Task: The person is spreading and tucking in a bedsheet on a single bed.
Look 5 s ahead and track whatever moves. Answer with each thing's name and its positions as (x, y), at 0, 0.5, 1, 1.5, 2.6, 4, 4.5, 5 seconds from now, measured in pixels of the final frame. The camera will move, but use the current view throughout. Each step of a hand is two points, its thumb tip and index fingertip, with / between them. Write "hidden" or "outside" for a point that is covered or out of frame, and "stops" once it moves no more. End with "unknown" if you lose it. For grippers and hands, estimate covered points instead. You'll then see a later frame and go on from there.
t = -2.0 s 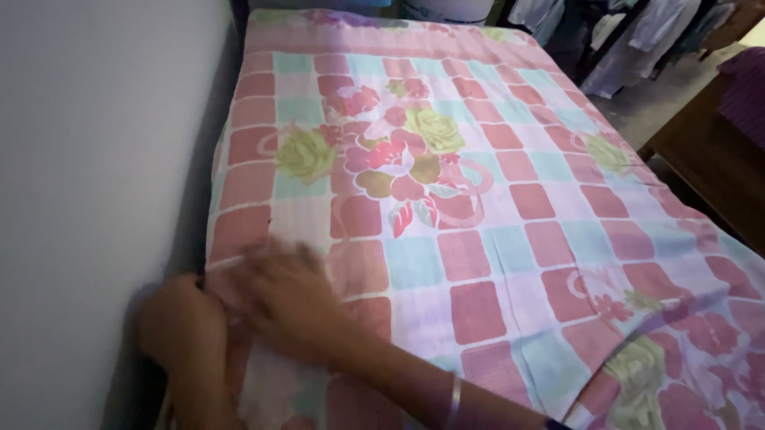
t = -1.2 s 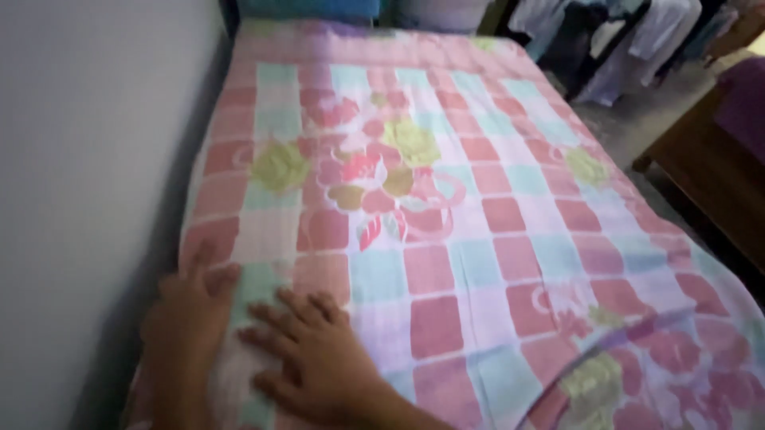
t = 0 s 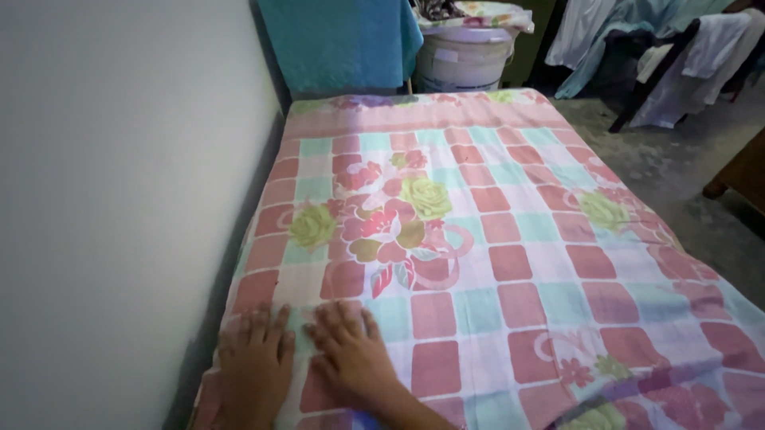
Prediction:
pink checked floral bedsheet: (442, 263) (447, 292) (475, 321) (486, 300) (520, 282) (529, 294) (516, 256) (511, 237)
left hand: (289, 339)/(281, 310) (375, 313)/(365, 291) (412, 332)/(398, 309) (498, 361)/(482, 327) (724, 363)/(705, 329) (753, 371)/(744, 344) (633, 321)/(606, 293) (690, 318)/(653, 284)
right hand: (318, 361)/(311, 322) (375, 333)/(375, 298) (497, 322)/(502, 289) (580, 338)/(577, 307) (706, 325)/(699, 309) (693, 333)/(670, 342) (643, 326)/(628, 301) (616, 273)/(603, 251)

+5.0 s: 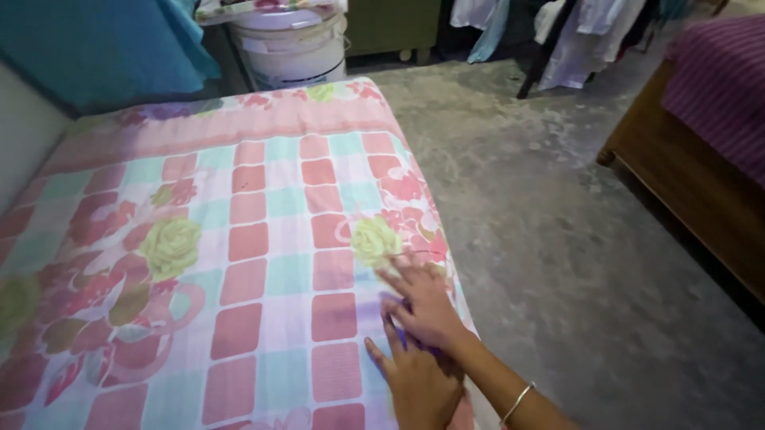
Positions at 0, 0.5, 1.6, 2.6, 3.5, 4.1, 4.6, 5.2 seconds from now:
pink checked floral bedsheet: (239, 269) (227, 277) (254, 291) (229, 384) outside outside outside outside
left hand: (459, 351)/(425, 310) (433, 343)/(400, 313) (421, 335)/(392, 309) (399, 398)/(377, 362) outside outside outside outside
right hand: (391, 294)/(386, 264) (388, 278)/(402, 243) (389, 270)/(402, 237) (374, 298)/(367, 270) outside outside outside outside

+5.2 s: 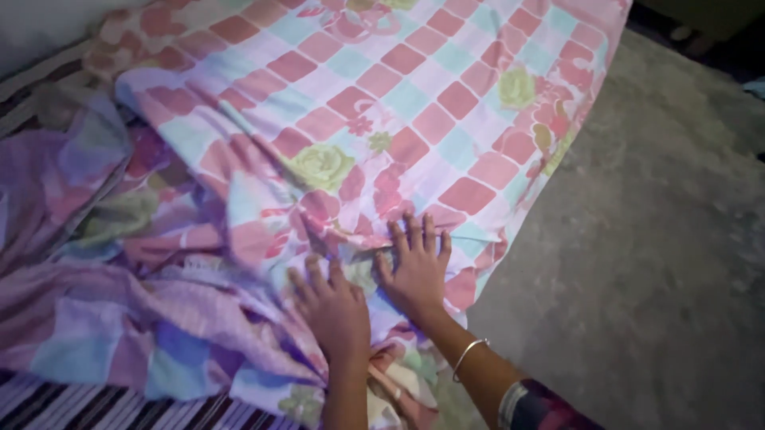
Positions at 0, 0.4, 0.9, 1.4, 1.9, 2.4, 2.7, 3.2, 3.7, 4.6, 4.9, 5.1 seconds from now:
pink checked floral bedsheet: (317, 167) (328, 177) (347, 197) (350, 250) (359, 263) (369, 289) (367, 306) (349, 317) (348, 346) (344, 314) (331, 317) (329, 304)
left hand: (346, 285)/(324, 257) (324, 324)/(297, 310) (272, 385)/(256, 373) outside outside outside outside outside outside outside outside outside
right hand: (379, 257)/(394, 222) (376, 259)/(384, 232) (351, 325)/(355, 294) outside outside outside outside outside outside outside outside outside

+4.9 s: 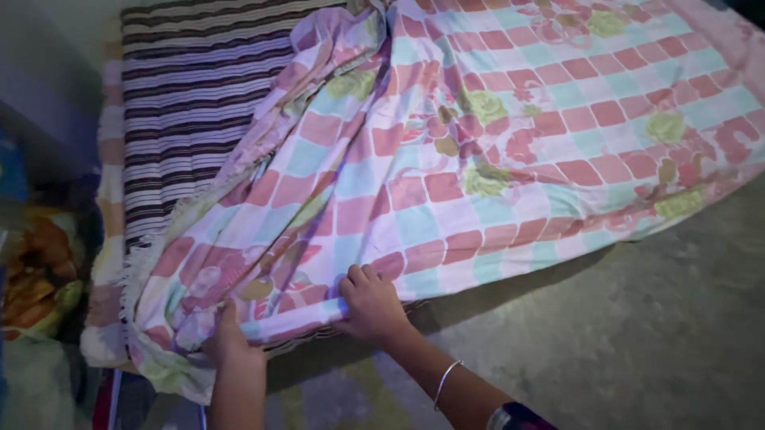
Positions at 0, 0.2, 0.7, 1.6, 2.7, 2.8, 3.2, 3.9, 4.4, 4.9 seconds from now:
pink checked floral bedsheet: (454, 155) (452, 156) (457, 168) (451, 172) (379, 175) (379, 175) (383, 182) (369, 144) (355, 129) (337, 131)
left hand: (230, 300)/(217, 299) (222, 320)/(215, 319) (233, 397)/(236, 389) (246, 371)/(222, 384) (50, 401)/(72, 397) (37, 420)/(42, 428) (141, 335)/(60, 334) (38, 346)/(12, 351) (140, 238)/(114, 231) (75, 214)/(36, 209)
right hand: (339, 314)/(343, 289) (349, 296)/(347, 286) (381, 321)/(385, 305) (365, 393)/(357, 364) (246, 324)/(234, 290) (246, 323)/(241, 290) (255, 331)/(254, 322) (186, 263)/(172, 240) (190, 265)/(164, 233) (186, 265)/(183, 239)

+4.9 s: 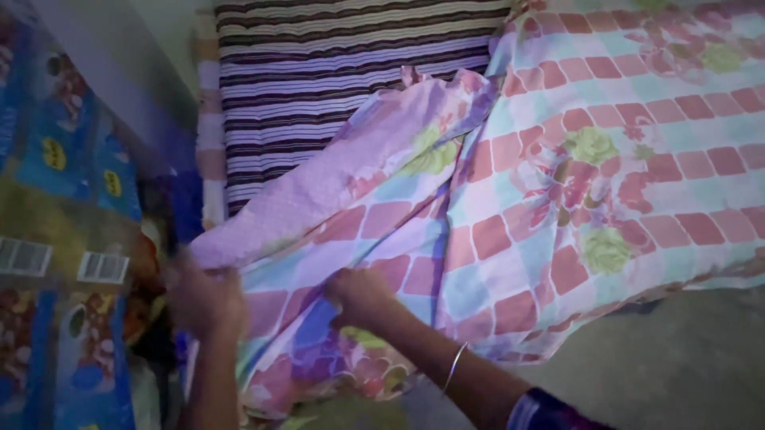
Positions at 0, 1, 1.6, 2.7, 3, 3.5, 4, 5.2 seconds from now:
pink checked floral bedsheet: (514, 197) (478, 207) (475, 204) (443, 160) (442, 157) (432, 150) (422, 130) (418, 115)
left hand: (224, 263)/(187, 255) (233, 213)/(198, 183) (266, 183)/(258, 184) (242, 126)/(216, 103) (240, 116)/(235, 120) (210, 103)/(201, 97) (244, 72)/(246, 86) (234, 49)/(230, 44)
right hand: (335, 327)/(329, 295) (328, 275)/(310, 231) (319, 194)/(333, 154) (292, 118)/(297, 112) (283, 93)/(287, 90) (290, 78)/(289, 68) (261, 71)/(254, 47) (248, 28)/(245, 17)

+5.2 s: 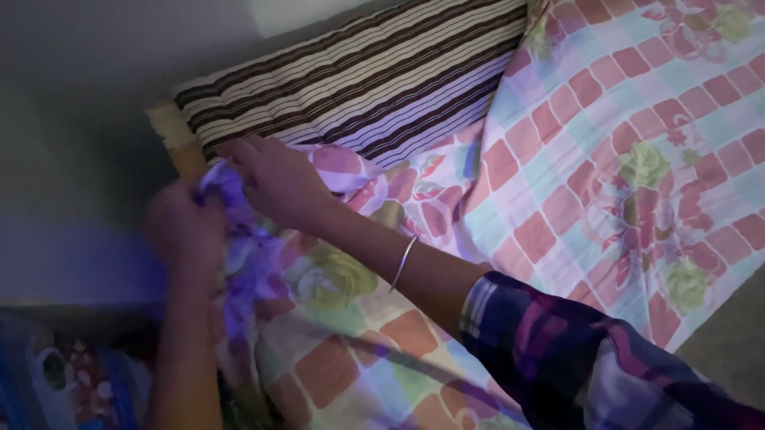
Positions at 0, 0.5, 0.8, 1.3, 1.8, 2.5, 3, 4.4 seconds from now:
pink checked floral bedsheet: (520, 233) (517, 224) (518, 221) (507, 204) (510, 170) (517, 143) (480, 123) (457, 115)
left hand: (215, 190)/(203, 181) (187, 193)/(157, 187) (230, 187)/(223, 178) (133, 189)/(127, 195) (192, 146)/(189, 140) (274, 127)/(245, 107) (173, 104)/(150, 102) (146, 95)/(143, 99)
right hand: (238, 170)/(228, 154) (284, 190)/(291, 172) (252, 169)/(260, 157) (291, 166)/(303, 153) (270, 127)/(263, 110) (268, 61)/(256, 48) (259, 43)/(262, 41) (211, 79)/(216, 59)

